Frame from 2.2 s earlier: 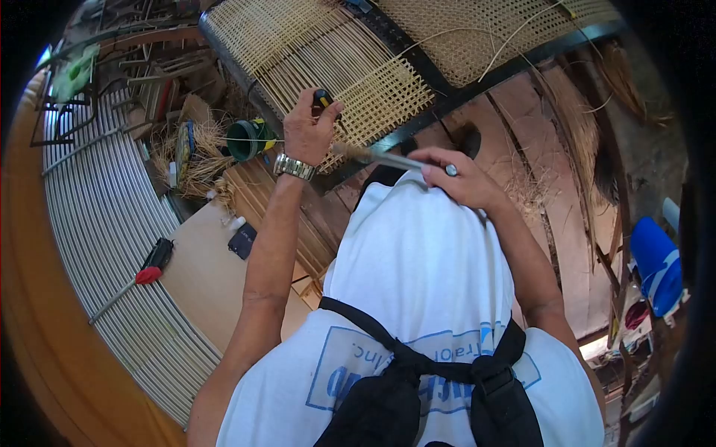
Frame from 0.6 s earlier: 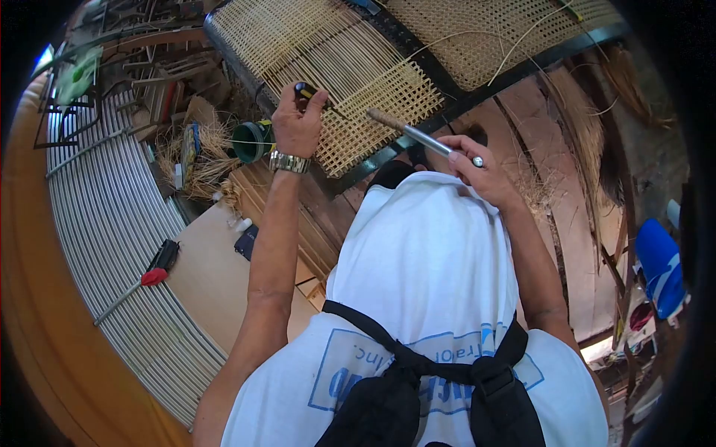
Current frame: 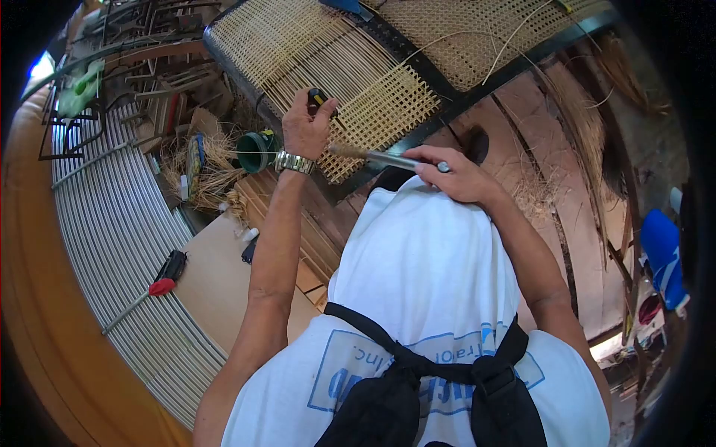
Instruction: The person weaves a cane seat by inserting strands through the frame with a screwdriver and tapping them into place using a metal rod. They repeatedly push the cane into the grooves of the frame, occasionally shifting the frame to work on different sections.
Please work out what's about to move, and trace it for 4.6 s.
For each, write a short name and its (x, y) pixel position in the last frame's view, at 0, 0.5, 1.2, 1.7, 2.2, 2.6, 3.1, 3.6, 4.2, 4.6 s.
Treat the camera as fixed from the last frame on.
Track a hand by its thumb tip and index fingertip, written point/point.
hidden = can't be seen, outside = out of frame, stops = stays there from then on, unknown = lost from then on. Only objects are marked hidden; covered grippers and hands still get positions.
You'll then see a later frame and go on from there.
black and yellow screwdriver: (327, 106) (315, 94) (322, 89) (316, 90) (321, 87) (320, 82) (322, 86) (321, 87) (333, 96) (338, 101)
metal rod: (388, 159) (405, 122) (399, 113) (383, 114) (407, 101) (403, 93) (413, 98) (409, 111) (416, 109) (417, 116)
left hand: (337, 100)/(318, 95) (325, 87)/(305, 84) (331, 83)/(313, 77) (326, 82)/(306, 77) (332, 80)/(312, 74) (332, 75)/(311, 71) (331, 77)/(312, 75) (334, 80)/(316, 80) (343, 92)/(326, 86) (349, 98)/(332, 90)
right hand: (418, 164)/(405, 155) (428, 139)/(417, 130) (420, 131)/(409, 124) (409, 117)/(397, 111) (428, 114)/(416, 107) (421, 105)/(410, 99) (435, 111)/(424, 104) (435, 123)/(422, 116) (440, 123)/(429, 116) (440, 133)/(428, 125)

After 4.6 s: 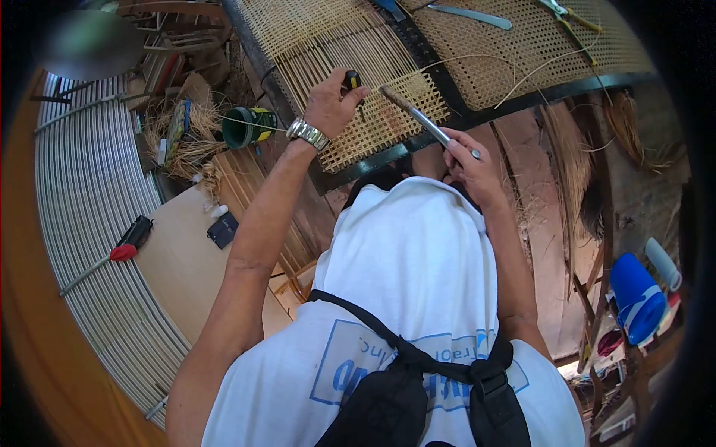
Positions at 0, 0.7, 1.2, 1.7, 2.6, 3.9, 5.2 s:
black and yellow screwdriver: (356, 91) (328, 89) (336, 86) (340, 65) (344, 60) (351, 77) (318, 97)
metal rod: (430, 124) (391, 156) (389, 144) (436, 110) (414, 110) (417, 124) (461, 146)
left hand: (368, 91)/(352, 79) (340, 82)/(321, 78) (347, 77)/(327, 74) (354, 61)/(334, 52) (355, 54)/(336, 50) (365, 75)/(347, 68) (322, 84)/(312, 83)
right hand: (449, 144)/(438, 135) (418, 170)/(405, 162) (411, 161)/(397, 154) (458, 130)/(447, 121) (436, 122)/(425, 116) (440, 137)/(430, 128) (478, 177)/(473, 160)

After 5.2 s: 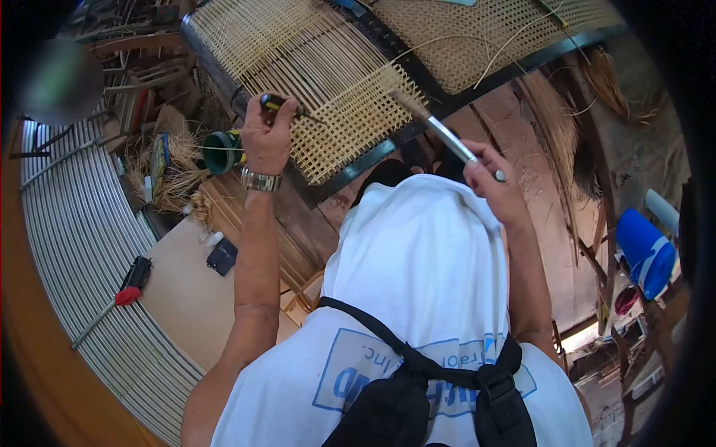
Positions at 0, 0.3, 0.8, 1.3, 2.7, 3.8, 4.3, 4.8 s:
black and yellow screwdriver: (290, 110) (302, 108) (292, 91) (311, 76) (312, 59) (314, 66) (320, 71) (320, 71)
metal rod: (446, 134) (384, 180) (414, 131) (393, 107) (410, 86) (412, 97) (399, 78) (397, 101)
left hand: (291, 96)/(280, 96) (308, 98)/(296, 96) (293, 83)/(283, 82) (323, 72)/(308, 66) (325, 55)/(305, 51) (327, 62)/(306, 57) (333, 67)/(314, 60) (331, 64)/(311, 59)
right hand: (469, 162)/(461, 146) (411, 200)/(400, 181) (432, 152)/(423, 141) (414, 125)/(401, 115) (433, 102)/(421, 94) (436, 111)/(423, 105) (420, 92)/(409, 84) (426, 104)/(412, 96)

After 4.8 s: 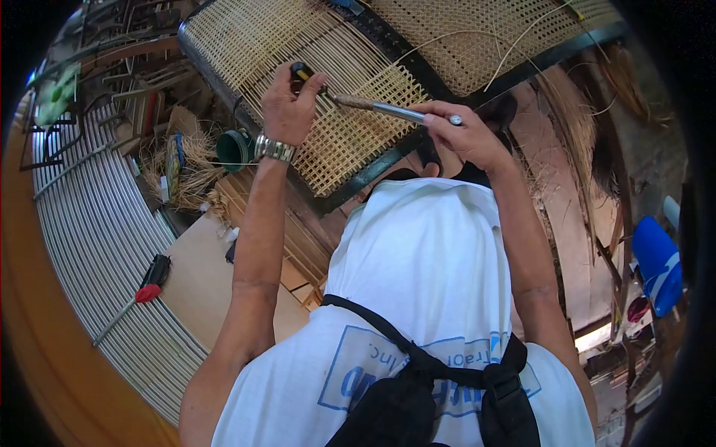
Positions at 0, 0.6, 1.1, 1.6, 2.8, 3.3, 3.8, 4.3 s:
black and yellow screwdriver: (314, 83) (330, 88) (331, 87) (331, 96) (315, 114) (311, 111) (311, 106) (307, 88)
metal rod: (398, 111) (420, 101) (422, 111) (430, 120) (412, 185) (381, 185) (386, 150) (416, 112)
left hand: (325, 75)/(304, 70) (343, 81)/(325, 76) (342, 83)/(325, 77) (341, 92)/(326, 82) (317, 106)/(308, 102) (315, 102)/(302, 98) (316, 99)/(305, 96) (318, 83)/(299, 78)
right hand: (429, 114)/(415, 104) (446, 113)/(432, 105) (450, 125)/(437, 116) (452, 139)/(438, 128) (439, 205)/(427, 192) (414, 197)/(399, 187) (410, 174)/(399, 164) (437, 128)/(429, 120)

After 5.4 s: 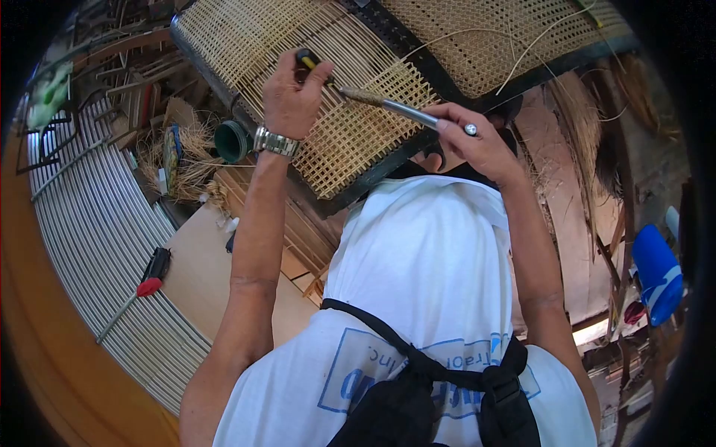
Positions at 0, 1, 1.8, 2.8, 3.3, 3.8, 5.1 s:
black and yellow screwdriver: (320, 70) (323, 74) (329, 79) (338, 90) (310, 93) (327, 102) (313, 95)
metal rod: (407, 111) (427, 88) (435, 100) (429, 129) (445, 138) (398, 175) (403, 146)
left hand: (334, 65)/(311, 58) (337, 70)/(315, 62) (343, 74)/(322, 68) (351, 87)/(333, 76) (326, 89)/(306, 83) (340, 95)/(321, 91) (323, 87)/(302, 86)
right hand: (438, 125)/(424, 115) (454, 105)/(441, 93) (461, 117)/(448, 105) (465, 138)/(451, 126) (471, 166)/(458, 150) (430, 190)/(415, 171) (434, 163)/(421, 152)

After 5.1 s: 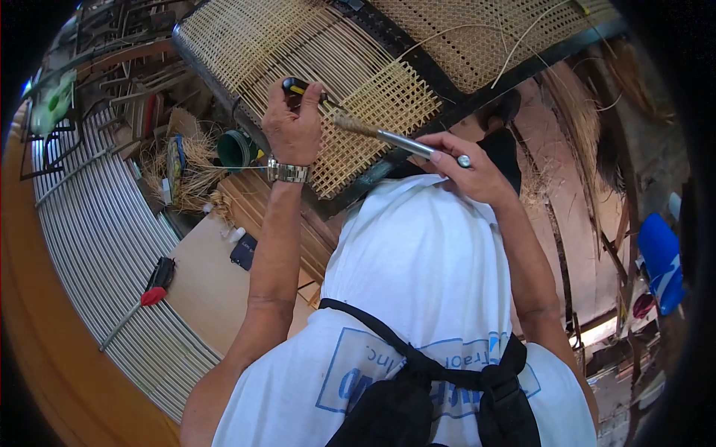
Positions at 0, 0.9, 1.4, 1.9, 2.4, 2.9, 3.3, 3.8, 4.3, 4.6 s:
black and yellow screwdriver: (311, 94) (315, 69) (322, 67) (325, 66) (318, 65) (328, 74) (332, 79) (340, 84) (343, 89) (352, 94)
metal rod: (401, 141) (441, 88) (419, 80) (427, 74) (417, 98) (439, 90) (441, 101) (447, 98) (431, 129) (452, 117)
left hand: (320, 86)/(300, 86) (329, 64)/(306, 59) (337, 63)/(315, 54) (339, 63)/(317, 53) (330, 60)/(313, 54) (337, 68)/(320, 63) (343, 76)/(326, 68) (353, 82)/(335, 72) (356, 86)/(339, 77) (364, 94)/(348, 83)
right hand: (433, 156)/(419, 147) (468, 106)/(456, 98) (442, 94)/(429, 85) (451, 89)/(439, 84) (448, 111)/(433, 103) (468, 105)/(453, 97) (469, 123)/(454, 114) (473, 117)/(460, 106) (463, 145)/(449, 135) (480, 140)/(468, 128)

